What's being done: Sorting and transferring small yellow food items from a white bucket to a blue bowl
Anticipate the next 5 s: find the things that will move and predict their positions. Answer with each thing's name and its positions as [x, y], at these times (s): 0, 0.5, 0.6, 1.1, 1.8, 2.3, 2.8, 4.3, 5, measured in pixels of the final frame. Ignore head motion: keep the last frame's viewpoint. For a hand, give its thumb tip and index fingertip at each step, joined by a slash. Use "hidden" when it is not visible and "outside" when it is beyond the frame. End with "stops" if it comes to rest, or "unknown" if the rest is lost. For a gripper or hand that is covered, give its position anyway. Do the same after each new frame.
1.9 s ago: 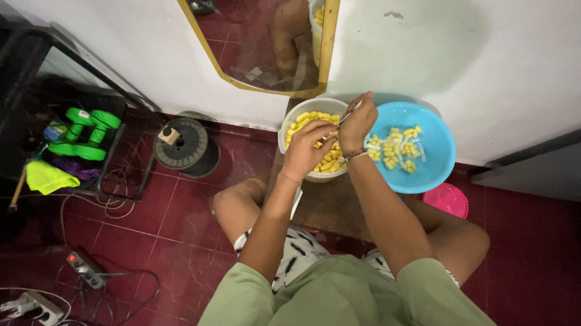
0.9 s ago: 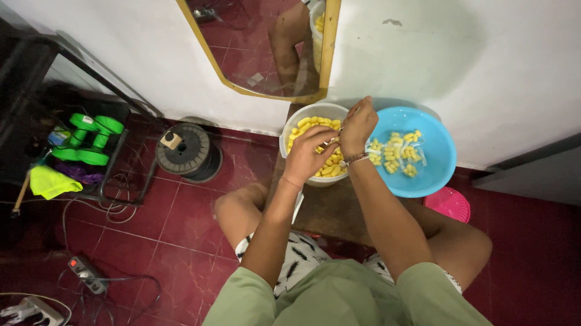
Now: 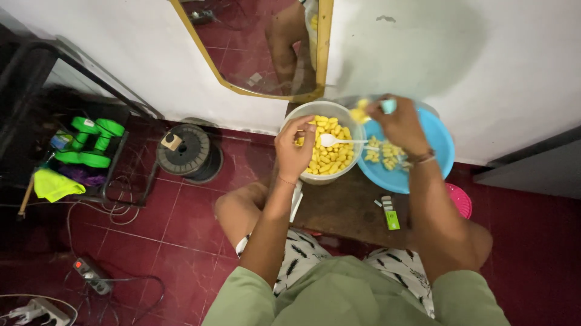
light blue stapler: [388, 106] [442, 150] [420, 167] [351, 207] [360, 211] stops
small clear bag of yellow snacks: [360, 112] [392, 151] [392, 151] hidden hidden hidden hidden hidden hidden
small clear plastic bag: hidden hidden hidden hidden hidden [272, 183] [302, 159] [328, 128] [321, 133]
left hand: [312, 127]/[312, 117] [288, 139]/[299, 127] [280, 151]/[285, 136] [290, 198]/[283, 195] [286, 196]/[284, 195] [270, 181]/[265, 180] [302, 160]/[300, 159] [323, 132]/[330, 124] [327, 136]/[319, 130]
right hand: [364, 111]/[369, 115] [428, 145]/[431, 145] [408, 167]/[412, 163] [348, 214]/[347, 204] [339, 148]/[341, 141] [337, 133]/[339, 140] [308, 158]/[299, 149] [333, 122]/[333, 118] [324, 133]/[324, 118]

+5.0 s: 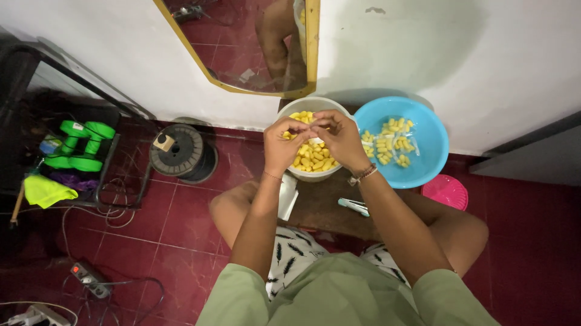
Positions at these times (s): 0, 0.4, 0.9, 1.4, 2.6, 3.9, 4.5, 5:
left hand: [316, 132]/[309, 126] [309, 128]/[309, 123] [305, 124]/[303, 121] [307, 124]/[306, 119] [306, 123]/[305, 118] [301, 119]/[299, 115] [299, 119]/[292, 117] [297, 118]/[290, 113]
right hand: [315, 129]/[314, 113] [315, 129]/[319, 111] [310, 129]/[312, 113] [305, 134]/[306, 124] [310, 128]/[310, 121] [335, 140]/[335, 133] [326, 127]/[320, 132] [326, 128]/[321, 131]

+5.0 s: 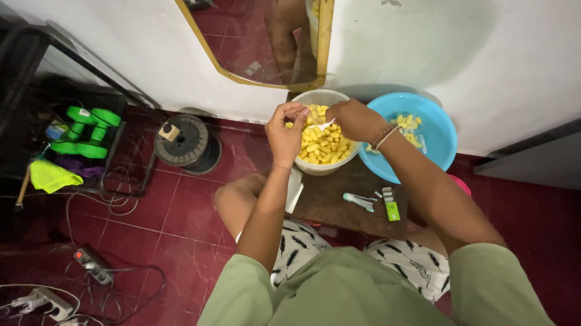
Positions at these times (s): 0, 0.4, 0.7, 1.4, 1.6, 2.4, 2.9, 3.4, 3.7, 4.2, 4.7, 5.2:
white plastic spoon: [326, 125] [331, 122] [354, 110] [350, 93] [349, 96] [334, 88] [341, 80] [336, 129] [329, 132] stops
small clear plastic bag: [311, 114] [312, 114] [315, 114] [323, 113] [323, 114] [320, 111] [317, 110] [319, 113] [319, 113] [317, 117] [319, 117] [322, 113]
left hand: [307, 109]/[300, 105] [308, 108]/[302, 105] [312, 112]/[307, 108] [319, 117]/[318, 112] [319, 116]/[318, 111] [316, 115]/[313, 109] [313, 113]/[311, 104] [317, 115]/[308, 113] [319, 116]/[304, 95] [313, 112]/[312, 109] [313, 113]/[315, 104] [318, 119]/[316, 108]
right hand: [335, 121]/[329, 124] [338, 120]/[333, 120] [365, 107]/[359, 107] [375, 83]/[362, 87] [374, 87]/[359, 91] [359, 85]/[356, 85] [375, 73]/[365, 77] [353, 126]/[352, 129] [329, 109]/[328, 97] [322, 118]/[322, 104] [324, 114]/[324, 109] [328, 111]/[332, 104]

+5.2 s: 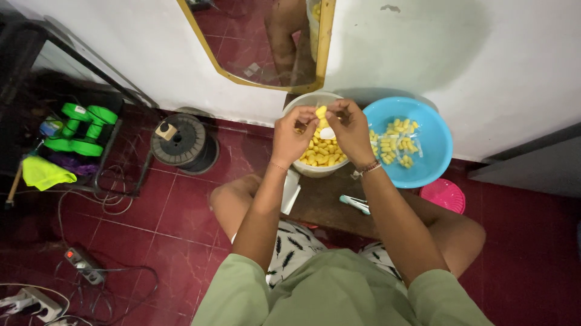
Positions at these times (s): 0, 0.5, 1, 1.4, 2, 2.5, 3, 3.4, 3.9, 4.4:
left hand: [317, 121]/[316, 110] [319, 123]/[315, 109] [318, 117]/[318, 113] [305, 112]/[311, 112] [310, 113]/[311, 109] [313, 110]/[305, 88] [319, 108]/[318, 100] [312, 108]/[315, 105] [314, 108]/[316, 104] [319, 113]/[319, 109]
right hand: [327, 113]/[331, 106] [325, 116]/[321, 107] [319, 118]/[318, 113] [320, 122]/[322, 104] [318, 117]/[317, 108] [323, 113]/[321, 106] [332, 106]/[326, 99] [329, 110]/[326, 101] [327, 114]/[327, 106] [325, 115]/[326, 111]

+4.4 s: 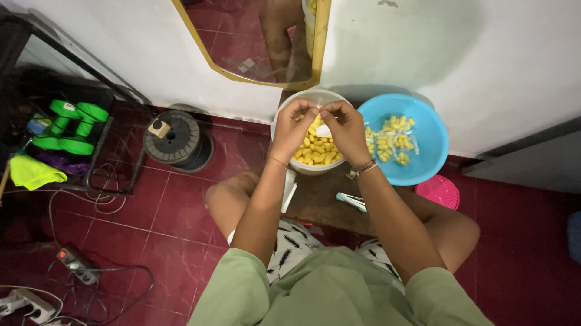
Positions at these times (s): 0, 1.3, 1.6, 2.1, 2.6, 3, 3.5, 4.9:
left hand: [316, 110]/[316, 106] [308, 112]/[312, 105] [312, 107]/[310, 97] [316, 107]/[309, 94] [325, 114]/[322, 104] [321, 109]/[317, 101] [313, 104]/[313, 98] [309, 106]/[304, 98]
right hand: [322, 112]/[323, 108] [319, 115]/[320, 107] [322, 112]/[323, 106] [328, 107]/[327, 106] [329, 107]/[328, 109] [331, 108]/[341, 96] [321, 102]/[325, 99] [329, 102]/[333, 95]

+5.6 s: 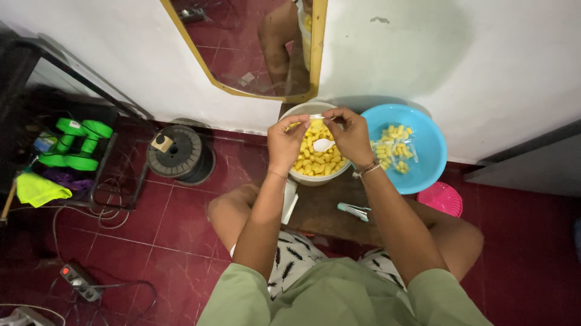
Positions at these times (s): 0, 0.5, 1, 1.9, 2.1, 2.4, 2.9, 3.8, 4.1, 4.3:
right hand: [325, 121]/[324, 113] [320, 124]/[322, 116] [318, 126]/[319, 119] [320, 123]/[318, 117] [322, 121]/[321, 114] [317, 125]/[318, 119] [320, 121]/[321, 120] [349, 183]/[348, 179] [349, 218]/[354, 205] [353, 212]/[351, 203]

